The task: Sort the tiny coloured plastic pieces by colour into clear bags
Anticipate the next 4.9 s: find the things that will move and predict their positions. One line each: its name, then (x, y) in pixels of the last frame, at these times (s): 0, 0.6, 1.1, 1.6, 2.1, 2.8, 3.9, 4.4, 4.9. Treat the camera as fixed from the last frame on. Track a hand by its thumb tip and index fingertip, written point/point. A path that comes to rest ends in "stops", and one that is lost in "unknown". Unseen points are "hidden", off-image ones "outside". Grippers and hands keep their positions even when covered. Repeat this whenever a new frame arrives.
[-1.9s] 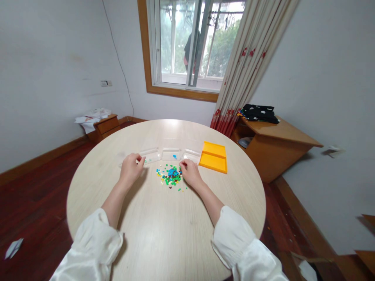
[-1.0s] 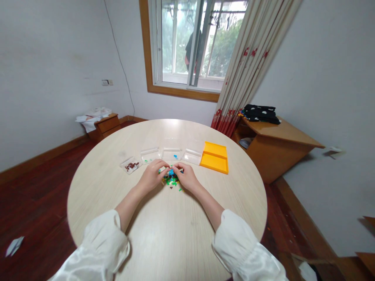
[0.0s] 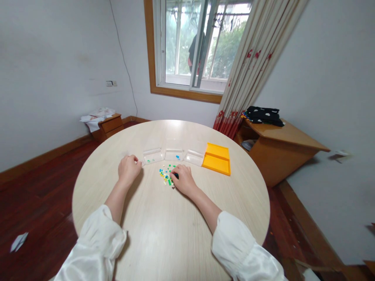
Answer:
tiny brown plastic piece: hidden (172, 168) (171, 166) (144, 158) hidden hidden hidden hidden hidden
left hand: (138, 162)/(138, 162) (165, 166)/(166, 168) (171, 168)/(171, 171) (144, 158)/(145, 160) (139, 162)/(139, 162) (138, 162)/(139, 161) (166, 174)/(173, 174) (171, 172)/(172, 173) (168, 170)/(168, 172)
right hand: (171, 174)/(171, 177) (173, 168)/(171, 170) (173, 168)/(170, 168) (174, 176)/(173, 177) (174, 176)/(173, 176) (175, 176)/(173, 176) (175, 175)/(176, 177) (173, 172)/(173, 173) (174, 171)/(173, 172)

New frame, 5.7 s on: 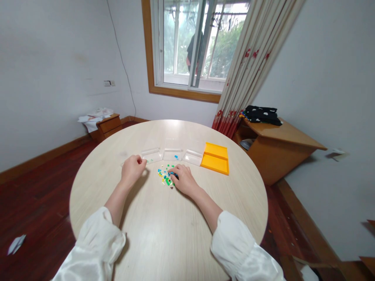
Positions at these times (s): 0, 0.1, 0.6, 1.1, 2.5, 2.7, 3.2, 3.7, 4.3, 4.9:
tiny green plastic piece: hidden hidden hidden hidden hidden hidden (175, 167) (172, 167) (151, 158) hidden
left hand: (143, 160)/(143, 166) (142, 160)/(142, 165) (134, 161)/(133, 167) (134, 163)/(132, 167) (163, 168)/(163, 171) (164, 170)/(165, 171) (168, 171)/(169, 170) (170, 171)/(172, 170) (151, 158)/(151, 160) (149, 159)/(150, 158)
right hand: (171, 175)/(167, 173) (172, 175)/(168, 173) (171, 175)/(168, 175) (178, 171)/(174, 171) (178, 174)/(175, 174) (178, 174)/(175, 175) (176, 168)/(173, 170) (173, 168)/(172, 171) (166, 186)/(169, 183) (167, 185)/(168, 182)

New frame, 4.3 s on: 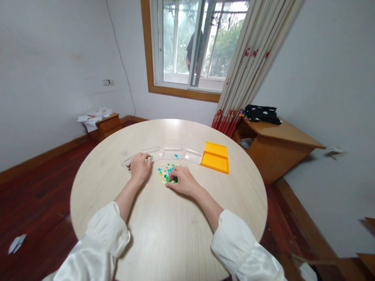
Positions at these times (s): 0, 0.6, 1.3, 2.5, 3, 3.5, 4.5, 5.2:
tiny green plastic piece: hidden hidden hidden hidden (173, 165) (163, 161) (150, 156) hidden
left hand: (151, 157)/(151, 159) (149, 158)/(150, 157) (168, 170)/(169, 171) (150, 157)/(151, 153) (170, 169)/(171, 167) (163, 163)/(164, 163) (150, 156)/(151, 155) (151, 156)/(152, 155)
right hand: (166, 185)/(170, 182) (168, 183)/(168, 181) (171, 178)/(171, 179) (169, 176)/(169, 178) (172, 169)/(172, 171) (173, 168)/(171, 169) (167, 168)/(167, 169) (167, 167)/(167, 169)

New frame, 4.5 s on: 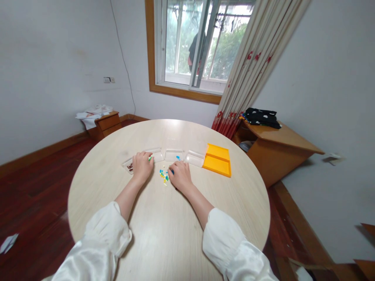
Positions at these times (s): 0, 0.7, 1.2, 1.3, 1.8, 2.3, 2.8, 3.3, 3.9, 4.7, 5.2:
tiny green plastic piece: hidden hidden hidden hidden hidden (168, 163) (168, 164) (151, 157) hidden hidden hidden
tiny green plastic piece: hidden hidden hidden hidden hidden hidden hidden hidden (170, 165) (168, 165) (150, 157)
left hand: (152, 157)/(153, 156) (153, 157)/(154, 157) (154, 157)/(155, 157) (154, 157)/(155, 157) (159, 161)/(161, 161) (166, 167)/(168, 165) (166, 165)/(166, 166) (149, 158)/(151, 158) (154, 159)/(157, 159) (167, 167)/(168, 166) (151, 159)/(152, 158)
right hand: (169, 170)/(169, 171) (169, 169)/(168, 171) (169, 170)/(169, 171) (169, 170)/(169, 171) (170, 167)/(169, 168) (169, 165)/(168, 165) (168, 164)/(166, 166) (171, 169)/(169, 167) (171, 167)/(169, 167) (170, 166)/(167, 166) (181, 166)/(177, 166)

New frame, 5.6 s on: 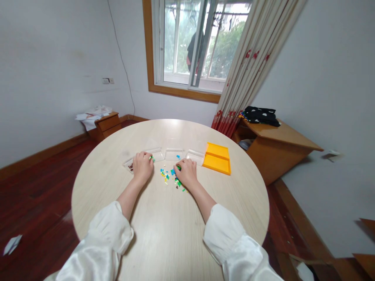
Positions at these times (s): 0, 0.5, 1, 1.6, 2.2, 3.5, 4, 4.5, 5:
tiny green plastic piece: hidden hidden (172, 162) (170, 163) (152, 158) hidden hidden hidden hidden
left hand: (151, 159)/(152, 157) (151, 159)/(153, 156) (163, 162)/(165, 162) (168, 165)/(170, 165) (152, 158)/(153, 158) (153, 158)/(155, 158) (155, 158)/(157, 159) (165, 164)/(166, 163) (169, 167)/(170, 166)
right hand: (175, 166)/(176, 167) (176, 167)/(175, 169) (173, 163)/(171, 164) (172, 165)/(169, 164) (177, 167)/(174, 167) (173, 168)/(171, 169) (175, 168)/(173, 170) (172, 164)/(170, 165) (171, 165)/(168, 165)

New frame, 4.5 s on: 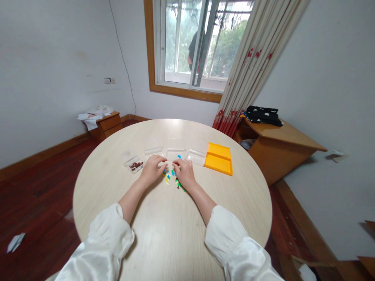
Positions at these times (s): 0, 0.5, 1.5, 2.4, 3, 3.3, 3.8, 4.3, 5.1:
tiny green plastic piece: (173, 162) (171, 163) (153, 157) hidden hidden hidden hidden hidden hidden
tiny blue plastic piece: hidden hidden hidden hidden hidden hidden (170, 168) (171, 165) (184, 153)
left hand: (166, 164)/(167, 163) (171, 167)/(171, 166) (153, 159)/(155, 156) (168, 165)/(169, 166) (153, 157)/(153, 160) (152, 157)/(151, 159) (158, 159)/(158, 161) (169, 166)/(170, 167) (162, 163)/(163, 165)
right hand: (174, 164)/(172, 165) (172, 165)/(170, 165) (173, 170)/(171, 169) (174, 165)/(170, 166) (169, 171)/(167, 172) (169, 172)/(168, 173) (171, 168)/(170, 170) (173, 164)/(171, 166) (184, 155)/(182, 155)

